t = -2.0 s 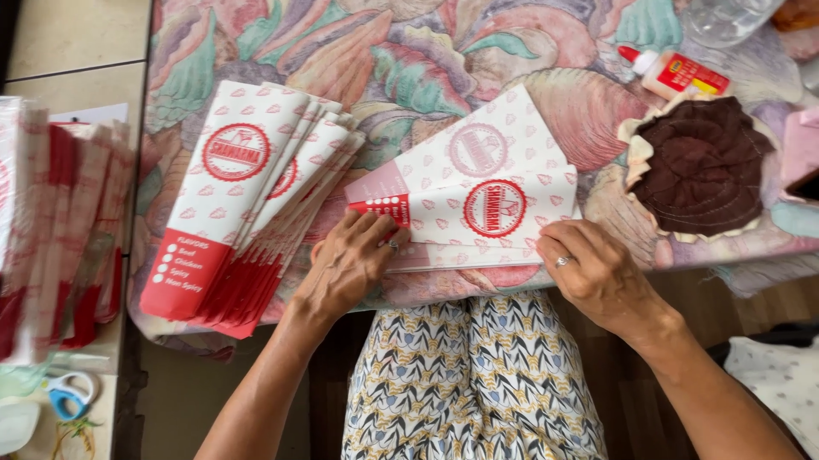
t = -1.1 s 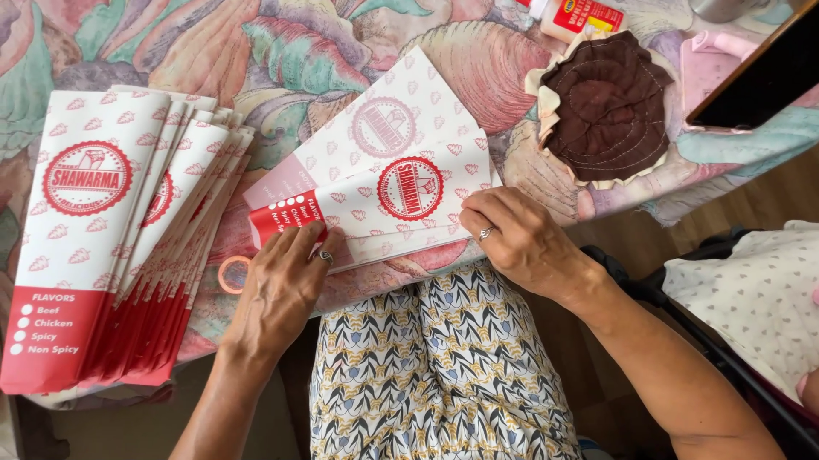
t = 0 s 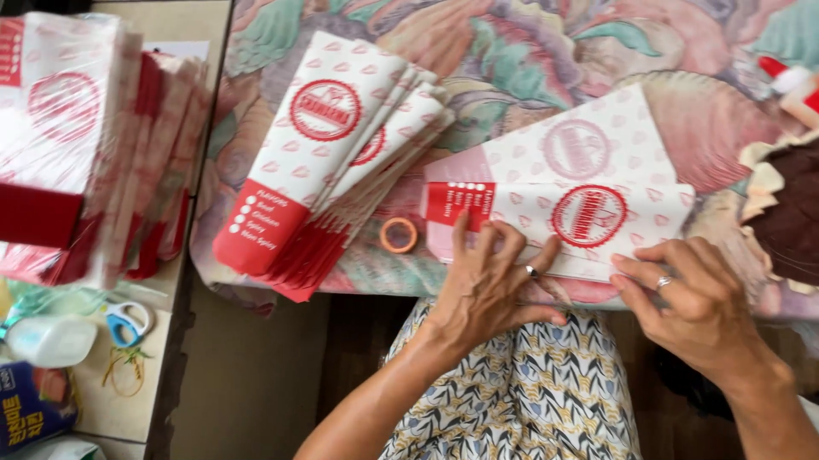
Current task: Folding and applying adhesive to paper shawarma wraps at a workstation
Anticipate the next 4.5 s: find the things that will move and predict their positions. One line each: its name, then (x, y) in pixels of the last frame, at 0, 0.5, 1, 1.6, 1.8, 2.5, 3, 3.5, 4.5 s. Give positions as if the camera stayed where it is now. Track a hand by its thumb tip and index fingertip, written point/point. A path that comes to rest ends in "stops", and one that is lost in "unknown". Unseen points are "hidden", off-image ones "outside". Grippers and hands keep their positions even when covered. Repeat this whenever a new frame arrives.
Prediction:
red and white shawarma paper wrapper: (563, 213) (566, 217) (554, 205) (557, 215) (555, 214) (554, 214) (556, 213) (548, 211) (307, 141)
small round orange cap: (398, 235) (448, 214) (502, 192) (605, 186) (640, 185) (684, 183) (667, 263) (691, 171) (694, 175)
left hand: (565, 327)/(557, 234) (511, 254)/(553, 244) (532, 287)/(548, 246) (546, 311)/(559, 239) (543, 308)/(558, 239) (544, 316)/(555, 240) (563, 329)/(557, 236) (501, 260)/(552, 233) (303, 169)/(270, 157)
right hand: (618, 273)/(616, 262) (392, 253)/(384, 241) (506, 204)/(497, 195) (559, 200)/(548, 183) (636, 205)/(636, 184) (679, 198)/(679, 181) (658, 273)/(662, 264) (663, 164)/(678, 155) (664, 175)/(678, 173)

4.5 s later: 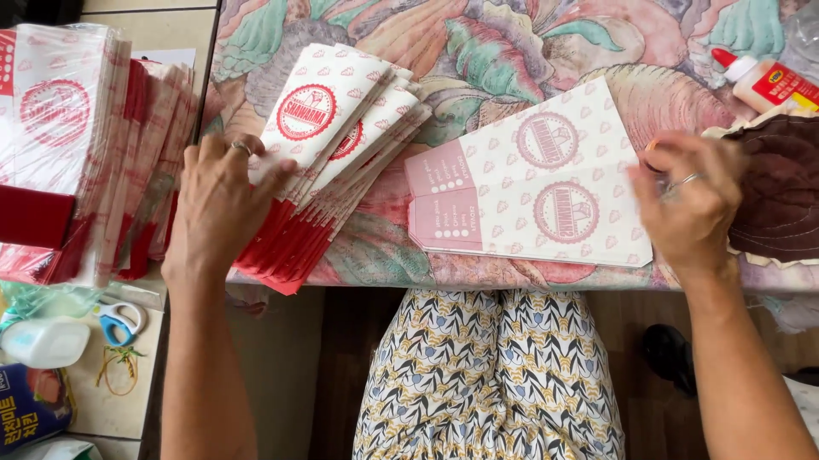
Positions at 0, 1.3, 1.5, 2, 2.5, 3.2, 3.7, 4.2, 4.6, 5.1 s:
left hand: (291, 163)/(259, 154) (430, 252)/(422, 186) (429, 250)/(422, 186) (430, 254)/(421, 193) (431, 256)/(420, 192) (441, 254)/(423, 220) (445, 254)/(425, 223) (444, 254)/(427, 221) stops
right hand: (632, 158)/(643, 156) (614, 268)/(629, 235) (612, 265)/(628, 244) (614, 262)/(631, 247) (615, 265)/(636, 240) (617, 264)/(636, 242) (520, 259)/(519, 254) (520, 254)/(519, 253) (518, 252)/(518, 252) (513, 258)/(517, 250)

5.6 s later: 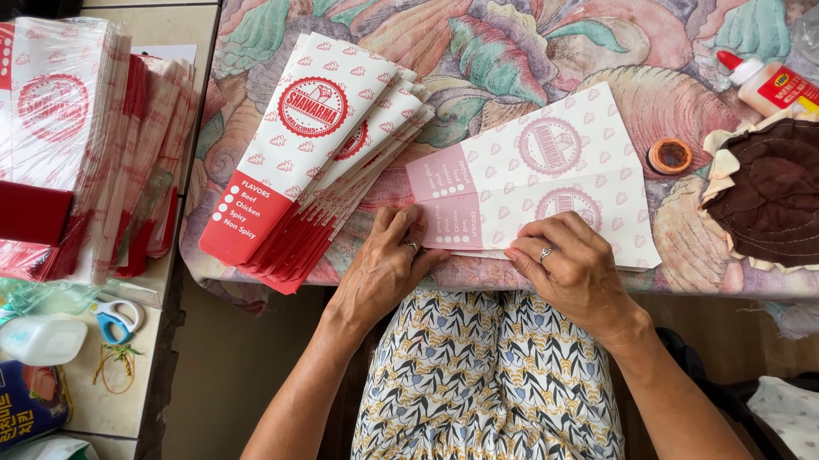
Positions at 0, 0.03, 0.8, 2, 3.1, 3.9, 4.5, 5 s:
left hand: (446, 251)/(424, 230) (445, 250)/(424, 230) (444, 248)/(425, 226) (439, 247)/(425, 221) (435, 238)/(428, 237) (436, 237)/(422, 240) (437, 262)/(443, 270) (478, 284)/(483, 240)
right hand: (508, 247)/(514, 251) (508, 248)/(514, 250) (508, 245)/(515, 248) (483, 253)/(487, 253) (487, 245)/(489, 244) (492, 239)/(494, 239) (492, 240)/(494, 240) (524, 247)/(525, 246)

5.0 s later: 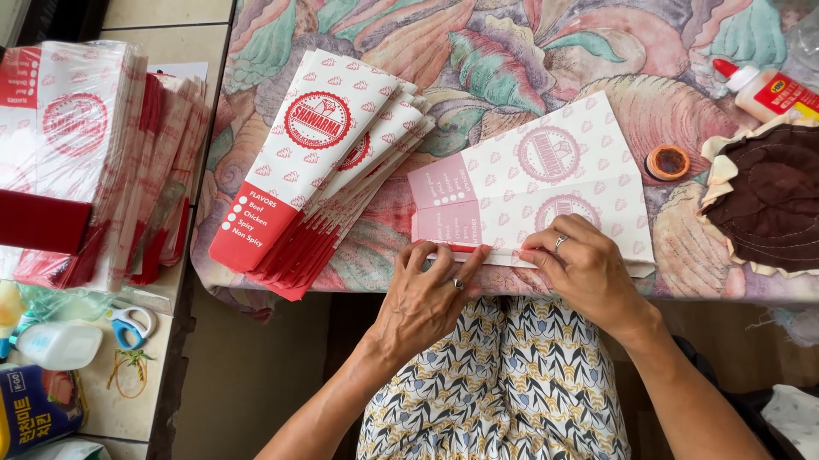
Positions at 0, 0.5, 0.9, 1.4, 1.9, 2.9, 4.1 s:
small round orange cap: (667, 162) (667, 162) (667, 162) (667, 162) (667, 162) (667, 162) (629, 268)
left hand: (478, 289)/(482, 246) (491, 301)/(494, 250) (497, 326)/(509, 250) (493, 324)/(518, 248) (487, 323)/(517, 250) (480, 316)/(511, 249) (485, 307)/(513, 251)
right hand: (523, 252)/(524, 252) (525, 253)/(527, 247) (560, 259)/(564, 253) (562, 258)/(564, 249) (588, 258)/(593, 259) (614, 254)/(629, 256) (612, 281)/(615, 256)

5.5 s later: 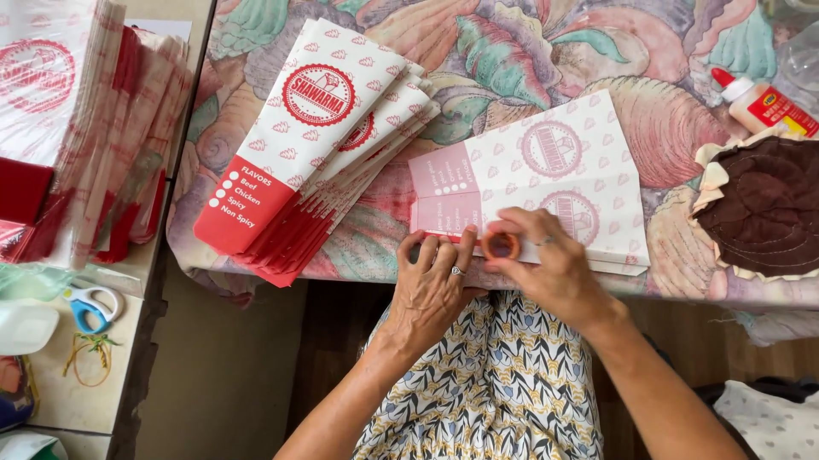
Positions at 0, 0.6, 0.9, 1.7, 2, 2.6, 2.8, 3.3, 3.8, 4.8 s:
red and white shawarma paper wrapper: (534, 188) (531, 186) (529, 186) (528, 188) (529, 192) (525, 190) (525, 185) (531, 170) (532, 176) (535, 198)
small round orange cap: (500, 244) (466, 232) (451, 230) (406, 224) (391, 222) (376, 223) stops
left hand: (480, 290)/(473, 230) (491, 290)/(477, 227) (516, 270)/(499, 238) (494, 254)/(497, 247) (404, 231)/(398, 230) (504, 283)/(505, 260) (507, 283)/(504, 258) (526, 269)/(501, 221) (525, 269)/(500, 224) (449, 227)/(455, 224)
right hand: (493, 257)/(496, 214) (501, 257)/(510, 232) (523, 261)/(528, 246) (527, 259)/(529, 247) (528, 261)/(530, 248) (526, 251)/(531, 248) (526, 247)/(532, 248) (529, 220)/(544, 217) (523, 118)/(527, 107) (510, 229)/(510, 227)

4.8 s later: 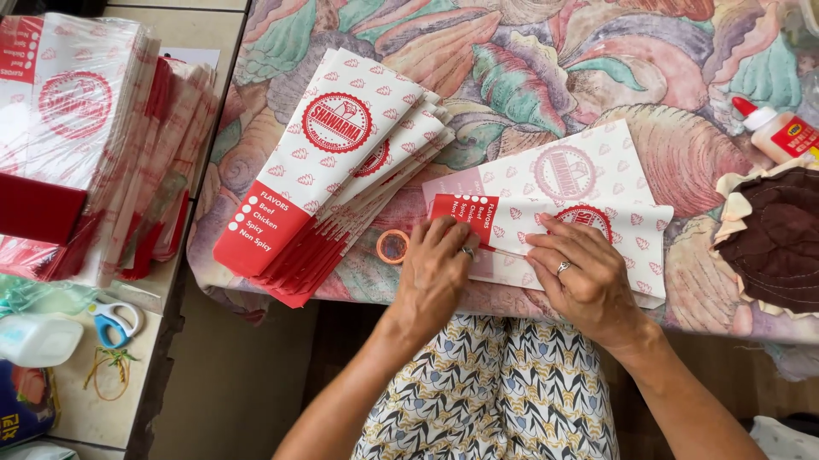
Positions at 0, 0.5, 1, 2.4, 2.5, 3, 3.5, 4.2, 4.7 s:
small round orange cap: (393, 247) (393, 247) (393, 247) (393, 247) (393, 247) (393, 247) (393, 247) (516, 212) hidden
left hand: (466, 253)/(472, 250) (458, 252)/(467, 246) (466, 243)/(473, 242) (486, 262)/(475, 264) (467, 262)/(487, 248) (512, 271)/(525, 247) (552, 324)/(545, 253) (550, 324)/(543, 263) (543, 328)/(546, 258)
right hand: (527, 258)/(528, 256) (593, 273)/(588, 268) (609, 274)/(609, 266) (634, 290)/(637, 287) (634, 294)/(639, 292) (631, 303)/(610, 282) (500, 260)/(509, 242) (509, 223)/(503, 214) (513, 215)/(507, 208)

